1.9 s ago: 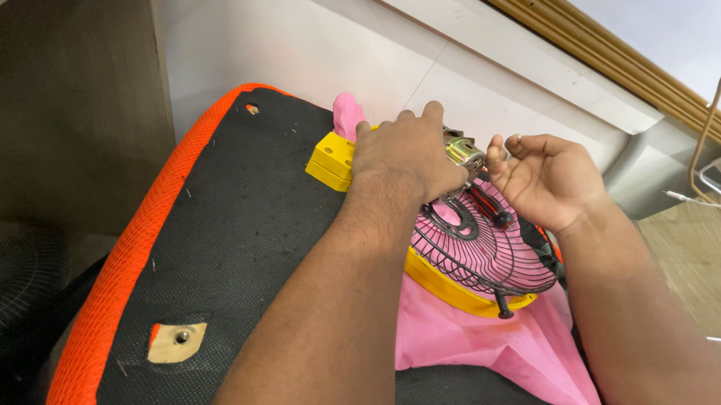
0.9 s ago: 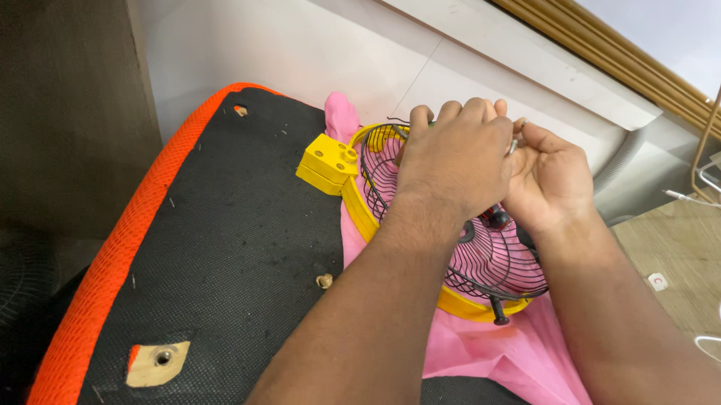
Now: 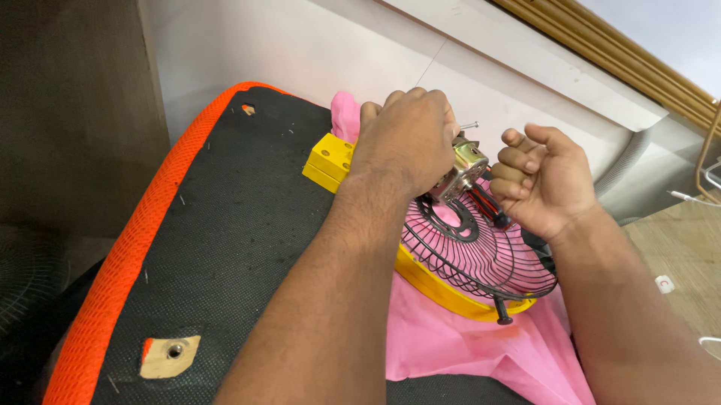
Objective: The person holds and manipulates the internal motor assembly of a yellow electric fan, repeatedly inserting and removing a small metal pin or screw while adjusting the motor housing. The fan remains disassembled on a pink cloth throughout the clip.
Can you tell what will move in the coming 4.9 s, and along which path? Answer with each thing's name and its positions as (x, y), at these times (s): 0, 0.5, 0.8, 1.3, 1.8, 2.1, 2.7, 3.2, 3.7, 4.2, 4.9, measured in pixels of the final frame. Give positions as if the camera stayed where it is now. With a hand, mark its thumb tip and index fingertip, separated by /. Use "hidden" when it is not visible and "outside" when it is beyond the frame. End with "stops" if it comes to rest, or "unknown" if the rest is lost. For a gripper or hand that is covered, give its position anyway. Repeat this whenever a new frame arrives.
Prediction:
metal fan motor: (460, 169) (454, 169) (454, 157) (453, 155) (453, 153) (453, 153) (452, 153) (453, 157) (455, 161) (456, 165) (449, 167)
small silver screw: (469, 125) (471, 149) hidden hidden hidden hidden hidden hidden hidden hidden hidden
left hand: (449, 129)/(443, 129) (458, 151)/(448, 128) (458, 193)/(431, 132) (460, 186)/(426, 139) (450, 186)/(428, 138) (449, 181)/(427, 135) (455, 182)/(429, 132) (482, 141)/(470, 100) (487, 149)/(472, 141) (441, 116)/(426, 115) (432, 129)/(427, 128)
right hand: (527, 128)/(517, 139) (482, 159)/(477, 160) (480, 166)/(485, 170) (470, 164)/(479, 166) (465, 155)/(470, 141) (467, 150)/(461, 139) (468, 146)/(467, 145) (559, 114)/(514, 110) (589, 89)/(482, 102) (485, 144)/(484, 114) (457, 151)/(449, 131)

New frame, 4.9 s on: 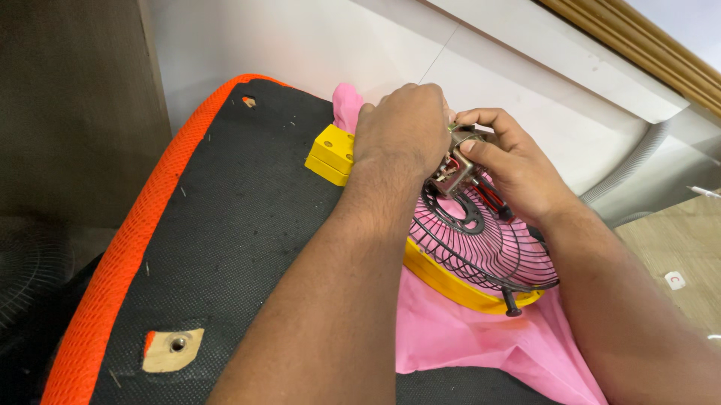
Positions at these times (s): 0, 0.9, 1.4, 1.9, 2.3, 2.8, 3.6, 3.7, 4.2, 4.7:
metal fan motor: (457, 160) (459, 166) (460, 166) (456, 165) (455, 166) (455, 168) stops
left hand: (440, 120)/(436, 119) (444, 123)/(431, 128) (447, 117)/(429, 132) (445, 121)/(436, 128) (446, 121)/(441, 133) (444, 124)/(425, 139) (447, 129)/(427, 144) stops
right hand: (466, 143)/(457, 122) (466, 148)/(456, 123) (467, 148)/(457, 124) (463, 149)/(454, 126) (463, 148)/(453, 125) (460, 148)/(451, 129) (461, 156)/(455, 131) (461, 158)/(455, 133) (464, 159)/(461, 136) (467, 160)/(466, 134)

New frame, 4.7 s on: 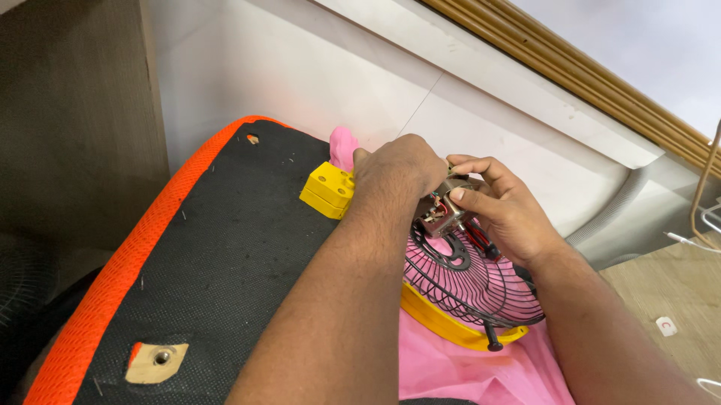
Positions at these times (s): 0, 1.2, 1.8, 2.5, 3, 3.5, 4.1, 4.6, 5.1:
left hand: (431, 168)/(424, 179) (435, 168)/(427, 173) (439, 179)/(428, 185) (450, 179)/(431, 163) (445, 184)/(428, 172) (445, 183)/(424, 171) (441, 175)/(422, 169) (440, 173)/(423, 172) (440, 172)/(427, 166)

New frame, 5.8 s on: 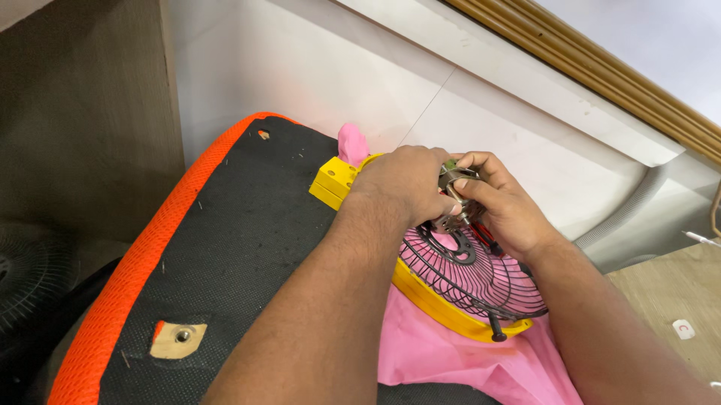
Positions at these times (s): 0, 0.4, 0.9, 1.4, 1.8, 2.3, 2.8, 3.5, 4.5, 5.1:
left hand: (450, 212)/(442, 171) (455, 212)/(440, 186) (454, 210)/(437, 173) (456, 218)/(438, 190) (453, 217)/(436, 188) (452, 215)/(434, 179) (456, 217)/(435, 176) (451, 210)/(436, 191) (446, 212)/(434, 183) (439, 212)/(438, 183)

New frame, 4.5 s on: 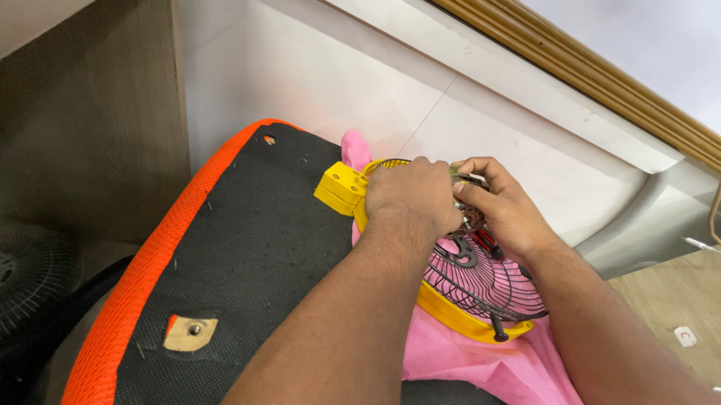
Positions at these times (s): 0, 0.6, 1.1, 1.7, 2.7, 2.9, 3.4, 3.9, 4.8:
metal fan motor: (469, 205) (470, 208) (470, 208) (472, 209) (475, 206) (474, 206) (475, 201) (486, 209) (495, 224)
black wire fan grille: (465, 258) (465, 258) (465, 258) (465, 258) (465, 258) (465, 258) (465, 258) (465, 258) (482, 255)
left hand: (448, 215)/(435, 187) (441, 216)/(440, 187) (444, 211)/(447, 176) (439, 217)/(440, 195) (450, 218)/(440, 177) (448, 217)/(444, 190) (456, 211)/(441, 174) (436, 202)/(414, 168) (415, 171)/(411, 170)
right hand: (459, 186)/(456, 174) (460, 186)/(458, 174) (461, 188)/(458, 174) (460, 190)/(455, 176) (464, 187)/(463, 172) (466, 187)/(463, 171) (468, 186)/(467, 169) (503, 188)/(503, 175) (511, 212)/(508, 195)

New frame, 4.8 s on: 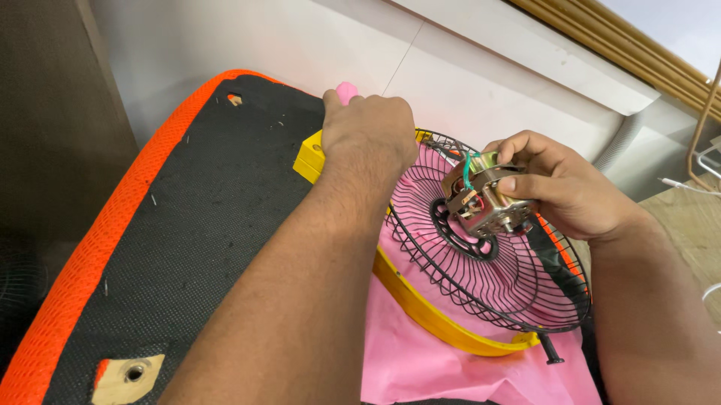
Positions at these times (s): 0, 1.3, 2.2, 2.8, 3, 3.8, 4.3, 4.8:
metal fan motor: (487, 197) (487, 193) (511, 209) (504, 212) (500, 212) (484, 210) (446, 184) (444, 176)
black wire fan grille: (475, 236) (477, 237) (493, 249) (487, 250) (489, 248) (479, 245) (464, 241) (464, 241)
left hand: (395, 142)/(391, 140) (406, 148)/(404, 132) (387, 147)/(393, 154) (374, 159)/(396, 158) (389, 163)/(392, 157) (377, 134)/(375, 142) (440, 119)/(442, 107) (421, 133)/(416, 120)
right hand: (504, 182)/(501, 163) (505, 173)/(500, 155) (532, 195)/(525, 176) (524, 197)/(516, 177) (515, 196)/(508, 178) (492, 198)/(493, 176) (449, 172)/(457, 150) (437, 153)/(442, 139)

